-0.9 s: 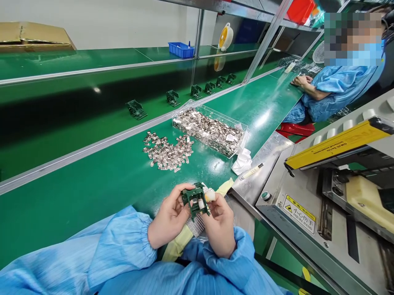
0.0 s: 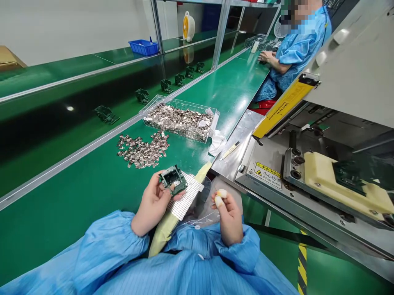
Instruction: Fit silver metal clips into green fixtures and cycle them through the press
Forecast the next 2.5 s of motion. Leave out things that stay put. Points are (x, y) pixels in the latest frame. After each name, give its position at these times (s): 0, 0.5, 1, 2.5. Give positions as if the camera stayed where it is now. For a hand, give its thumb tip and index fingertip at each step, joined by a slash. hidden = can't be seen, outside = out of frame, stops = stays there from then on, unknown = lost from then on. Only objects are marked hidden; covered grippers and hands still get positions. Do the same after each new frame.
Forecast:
green plastic fixture: (173, 179) (185, 171) (184, 170) (193, 183)
left hand: (179, 187)/(173, 176) (188, 174)/(181, 166) (187, 173)/(180, 165) (192, 187)/(191, 175)
right hand: (213, 197)/(213, 194) (199, 189)/(196, 195) (196, 202)/(195, 208) (205, 192)/(207, 168)

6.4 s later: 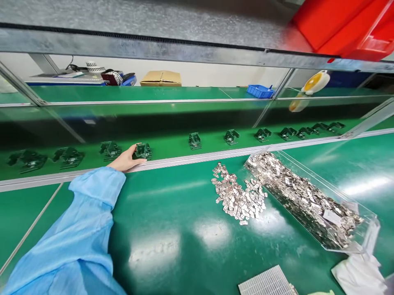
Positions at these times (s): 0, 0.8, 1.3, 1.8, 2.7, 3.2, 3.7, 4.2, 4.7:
green plastic fixture: (142, 152) (156, 148) outside outside outside outside outside outside outside
left hand: (147, 159)/(140, 144) (171, 159)/(160, 149) outside outside outside outside outside/(296, 291) outside/(291, 278) outside/(292, 277)

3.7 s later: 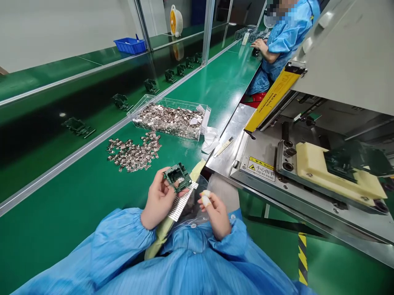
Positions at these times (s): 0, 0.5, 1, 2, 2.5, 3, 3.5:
green plastic fixture: (177, 178) (178, 172) (177, 173) (173, 181) (175, 181) (178, 183) (193, 192)
left hand: (181, 182)/(174, 173) (182, 178)/(174, 169) (182, 175)/(174, 169) (175, 184)/(175, 171) (176, 186)/(177, 173) (176, 189)/(179, 176) (190, 192)/(194, 178)
right hand: (202, 195)/(200, 194) (195, 188)/(193, 196) (191, 198)/(189, 205) (195, 186)/(191, 185) (184, 185)/(179, 181) (182, 185)/(180, 184) (197, 210)/(202, 170)

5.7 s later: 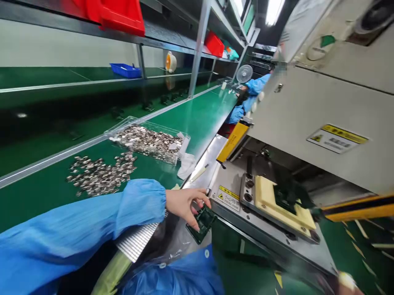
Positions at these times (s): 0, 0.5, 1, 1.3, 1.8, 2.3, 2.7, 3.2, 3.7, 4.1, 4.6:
green plastic fixture: (201, 223) (203, 208) (2, 154) (29, 142) (44, 136) stops
green plastic fixture: hidden outside outside outside outside outside (19, 190) (120, 209) (128, 212) (124, 216) (127, 229)
small bunch of silver metal clips: hidden hidden hidden hidden (112, 163) (118, 167) (131, 182) hidden hidden hidden hidden
left hand: (201, 235)/(212, 212) (193, 222)/(203, 204) outside (25, 147)/outside outside outside (40, 196)/(22, 190) (122, 218)/(121, 197) (121, 219)/(128, 202) (121, 218)/(128, 206) (126, 231)/(129, 215)

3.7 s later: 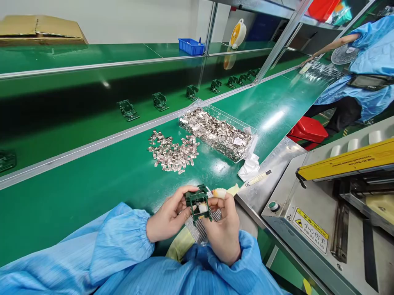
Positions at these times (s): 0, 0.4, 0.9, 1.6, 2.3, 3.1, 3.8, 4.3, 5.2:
green plastic fixture: (199, 202) (196, 205) (198, 219) (218, 196) stops
left hand: (195, 208)/(198, 192) (194, 206)/(196, 195) (197, 220)/(199, 205) (219, 199)/(217, 184) (214, 201)/(220, 187) stops
right hand: (202, 210)/(210, 201) (200, 208)/(208, 197) (203, 222)/(211, 211) (226, 213)/(221, 221) (223, 213)/(229, 227) (227, 210)/(227, 221) (219, 225)/(215, 234) (215, 225)/(211, 236) (213, 232)/(212, 240)

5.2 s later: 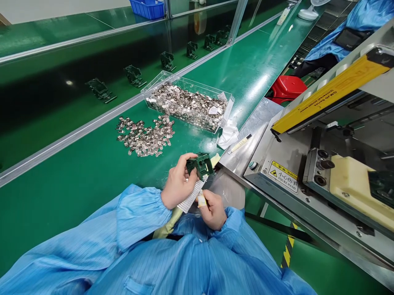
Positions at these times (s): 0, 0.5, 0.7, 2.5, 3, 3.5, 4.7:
green plastic fixture: (383, 188) (383, 188) (383, 188) (383, 188) (380, 181) (255, 167) (189, 124)
green plastic fixture: (199, 166) (198, 163) (196, 162) (217, 196) outside outside hidden
left hand: (196, 172)/(197, 157) (195, 170)/(193, 155) (195, 168)/(192, 155) (214, 198)/(217, 179) outside (311, 186)/(298, 161) (99, 112)/(82, 100)
right hand: (198, 200)/(199, 207) (206, 200)/(203, 206) (211, 202)/(204, 193) unknown

